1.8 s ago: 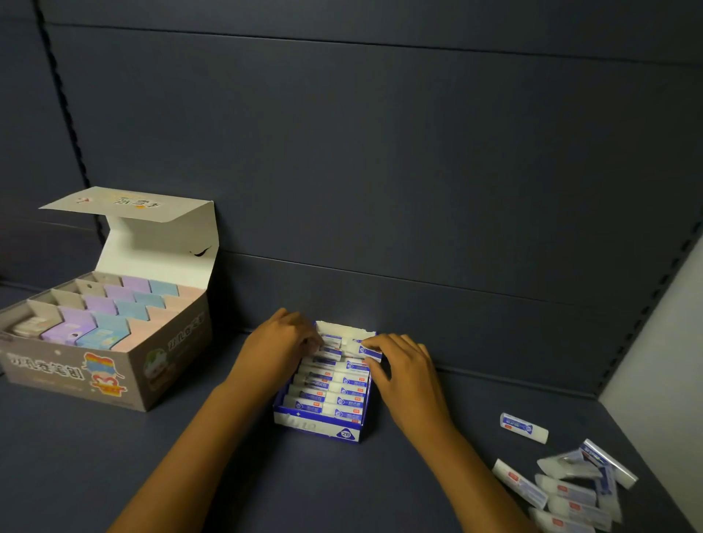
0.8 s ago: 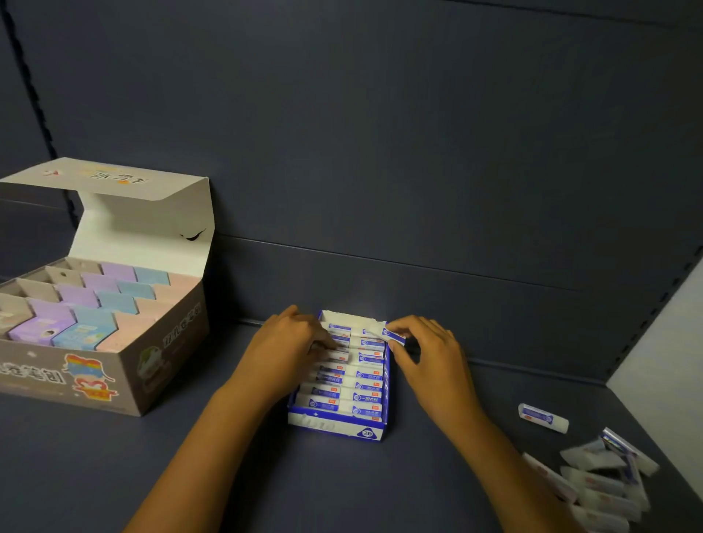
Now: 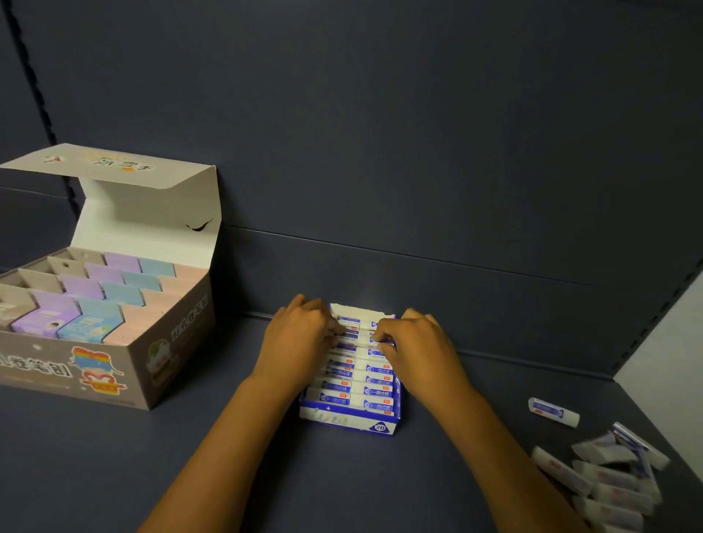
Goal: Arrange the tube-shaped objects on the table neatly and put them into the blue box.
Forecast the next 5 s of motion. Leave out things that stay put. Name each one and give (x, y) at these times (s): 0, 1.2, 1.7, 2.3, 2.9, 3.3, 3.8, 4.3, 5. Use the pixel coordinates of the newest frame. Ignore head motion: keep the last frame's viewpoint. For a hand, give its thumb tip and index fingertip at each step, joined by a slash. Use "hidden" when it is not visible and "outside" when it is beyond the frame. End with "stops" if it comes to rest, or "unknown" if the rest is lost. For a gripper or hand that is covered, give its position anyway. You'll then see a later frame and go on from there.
left hand: (341, 331)/(348, 313) (338, 327)/(341, 318) (335, 329)/(342, 323) (340, 337)/(344, 328) (339, 338)/(343, 326) (342, 355)/(342, 342) (346, 363)/(346, 355) (346, 376)/(345, 367) (440, 365)/(441, 344)
right hand: (371, 342)/(376, 326) (367, 345)/(380, 334) (374, 340)/(380, 328) (377, 342)/(384, 328) (377, 342)/(383, 332) (377, 344)/(383, 334) (378, 345)/(384, 336) (379, 345)/(386, 336) (516, 397)/(518, 373)

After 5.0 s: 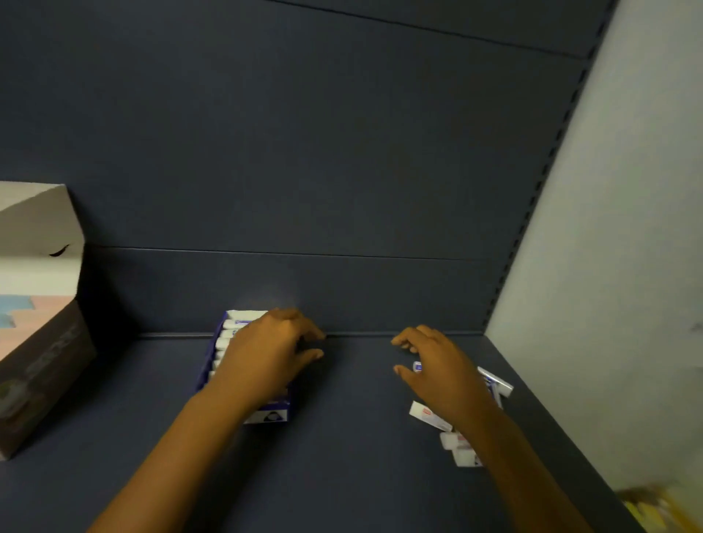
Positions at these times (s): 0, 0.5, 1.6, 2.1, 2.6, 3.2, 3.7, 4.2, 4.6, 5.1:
white and blue tube: (418, 366) (436, 370) (363, 316) (230, 327) (227, 345) (233, 350) stops
white and blue tube: (495, 381) (488, 377) (400, 338) (288, 332) (267, 340) (266, 349) stops
left hand: (323, 348)/(324, 329) (428, 363)/(430, 349) (369, 327)/(367, 300) (242, 333)/(227, 321) (241, 349)/(232, 329) (239, 347)/(242, 322) (235, 346)/(238, 330) (230, 347)/(233, 333) (230, 347)/(233, 334) (230, 341)/(231, 323)
right hand: (393, 363)/(394, 342) (495, 381)/(501, 364) (404, 335)/(407, 325) (283, 323)/(283, 307) (261, 341)/(266, 324) (259, 341)/(262, 328) (259, 347)/(266, 333) (267, 346)/(270, 331) (264, 348)/(271, 335) (266, 348)/(272, 325)

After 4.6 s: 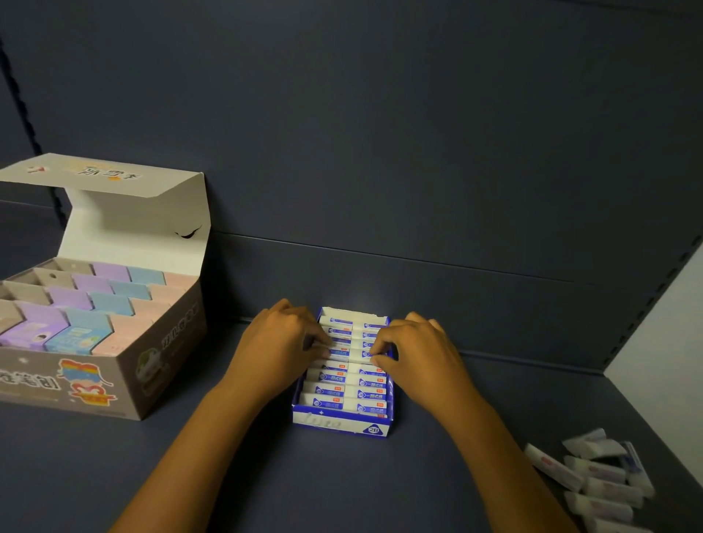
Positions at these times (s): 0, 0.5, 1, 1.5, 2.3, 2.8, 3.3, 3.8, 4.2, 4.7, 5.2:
white and blue tube: (555, 466) (555, 466) (555, 466) (563, 473) (560, 444) (490, 400) (367, 369) (332, 357) (332, 360) stops
white and blue tube: (595, 468) (595, 468) (600, 472) (605, 475) (609, 457) (554, 421) (451, 371) (426, 371) (417, 368) (380, 323) (375, 348)
left hand: (330, 346)/(332, 332) (333, 340)/(334, 321) (448, 387)/(446, 361) (581, 471)/(578, 439) (577, 468)/(569, 445) (503, 419)/(507, 396) (378, 387)/(383, 361) (348, 369)/(348, 346) (346, 374)/(351, 351) (341, 365)/(343, 343) (335, 357)/(343, 342)
right hand: (365, 353)/(371, 340) (368, 354)/(374, 330) (497, 396)/(499, 363) (622, 465)/(617, 436) (604, 450)/(598, 425) (549, 436)/(555, 411) (450, 380)/(450, 369) (420, 383)/(424, 367) (415, 379)/(418, 364) (375, 332)/(385, 318) (370, 357)/(379, 337)

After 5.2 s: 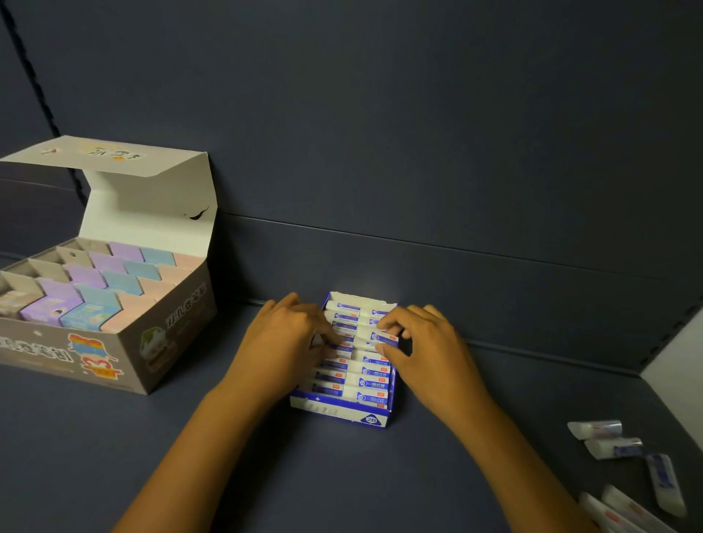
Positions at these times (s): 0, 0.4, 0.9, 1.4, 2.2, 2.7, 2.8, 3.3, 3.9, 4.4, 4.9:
white and blue tube: (378, 336) (374, 346) (369, 354) (369, 356) hidden hidden hidden hidden hidden hidden hidden
white and blue tube: (594, 429) (594, 429) (594, 429) (594, 429) (598, 430) (601, 430) (598, 427) (590, 422) (562, 379) (461, 359) (329, 347)
white and blue tube: (614, 447) (614, 447) (614, 447) (614, 447) (614, 447) (614, 447) (616, 448) (614, 447) (599, 439) (530, 398) (408, 365)
left hand: (336, 344)/(346, 329) (336, 346)/(343, 331) (336, 349)/(340, 334) (332, 347)/(337, 335) (490, 385)/(491, 360) (599, 418)/(590, 391) (602, 421)/(591, 394) (591, 419)/(591, 411) (559, 390)/(571, 367) (460, 376)/(465, 348) (322, 357)/(333, 331)
right hand: (373, 345)/(384, 325) (370, 352)/(380, 334) (371, 347)/(380, 339) (372, 347)/(381, 341) (559, 418)/(560, 389) (647, 456)/(643, 432) (651, 454)/(646, 432) (650, 451)/(643, 431) (613, 449)/(614, 431) (544, 414)/(548, 396) (415, 379)/(415, 355)

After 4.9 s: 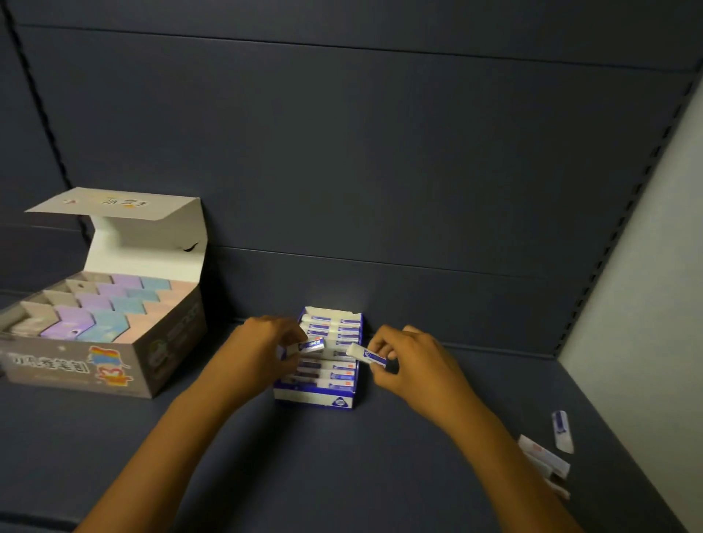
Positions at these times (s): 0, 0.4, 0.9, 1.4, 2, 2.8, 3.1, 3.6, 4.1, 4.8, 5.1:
white and blue tube: (304, 347) (305, 361) (305, 361) (304, 360) (302, 361) hidden hidden hidden hidden hidden hidden
white and blue tube: (367, 355) (349, 352) (339, 353) (337, 358) (335, 364) hidden hidden hidden hidden hidden hidden
white and blue tube: (544, 455) (544, 455) (544, 455) (544, 455) (544, 455) (544, 455) (544, 455) (544, 455) (542, 441) (507, 404) (470, 380)
white and blue tube: (562, 431) (562, 431) (562, 431) (562, 431) (562, 431) (562, 431) (562, 431) (562, 431) (566, 432) (552, 429) (517, 400)
left hand: (299, 354)/(307, 334) (303, 360)/(314, 342) (311, 353)/(323, 331) (311, 351)/(322, 336) (307, 354)/(316, 337) (375, 358)/(380, 337) (458, 393)/(462, 368) (552, 436)/(558, 421) (544, 436)/(541, 427) (509, 415)/(516, 397) (472, 391)/(478, 374)
right hand: (370, 364)/(371, 346) (346, 357)/(353, 338) (334, 354)/(336, 334) (331, 360)/(336, 342) (335, 361)/(343, 347) (408, 368)/(412, 346) (492, 399)/(493, 373) (593, 442)/(582, 419) (588, 439)/(577, 411) (562, 431)/(557, 419) (522, 413)/(531, 399)

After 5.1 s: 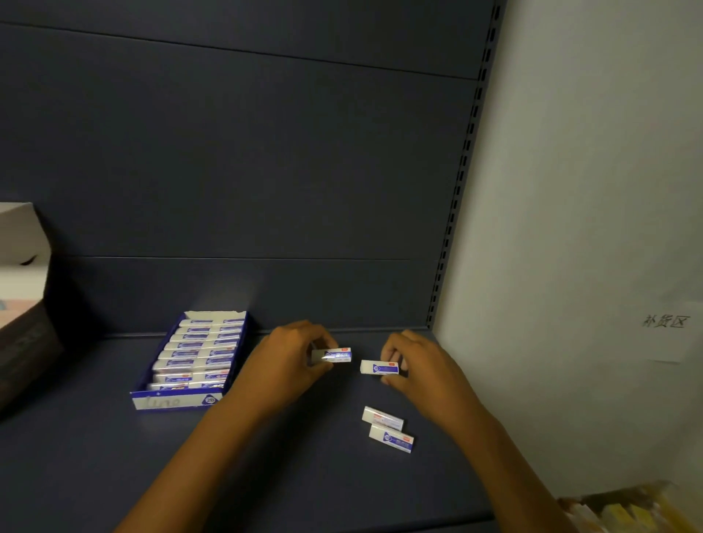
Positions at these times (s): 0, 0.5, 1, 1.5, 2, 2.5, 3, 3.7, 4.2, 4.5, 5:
white and blue tube: (331, 355) (223, 346) (172, 360) (176, 375) (176, 376) (176, 376) (175, 376) hidden hidden hidden hidden
white and blue tube: (379, 367) (285, 346) (229, 351) (224, 351) (216, 363) (213, 371) (209, 373) hidden hidden hidden hidden
left hand: (332, 364)/(336, 348) (220, 352)/(227, 336) (164, 361)/(175, 345) (169, 368)/(179, 351) (171, 367)/(181, 352) (170, 366)/(179, 352) (167, 369)/(176, 354) (209, 360)/(224, 346) (330, 404)/(335, 386) (373, 405)/(382, 387) (369, 408)/(375, 404)
right hand: (379, 377)/(385, 362) (284, 355)/(283, 345) (220, 357)/(225, 341) (212, 356)/(220, 339) (199, 368)/(209, 346) (199, 372)/(209, 352) (202, 366)/(208, 352) (258, 364)/(257, 347) (377, 410)/(376, 392) (421, 437)/(419, 420) (414, 438)/(414, 426)

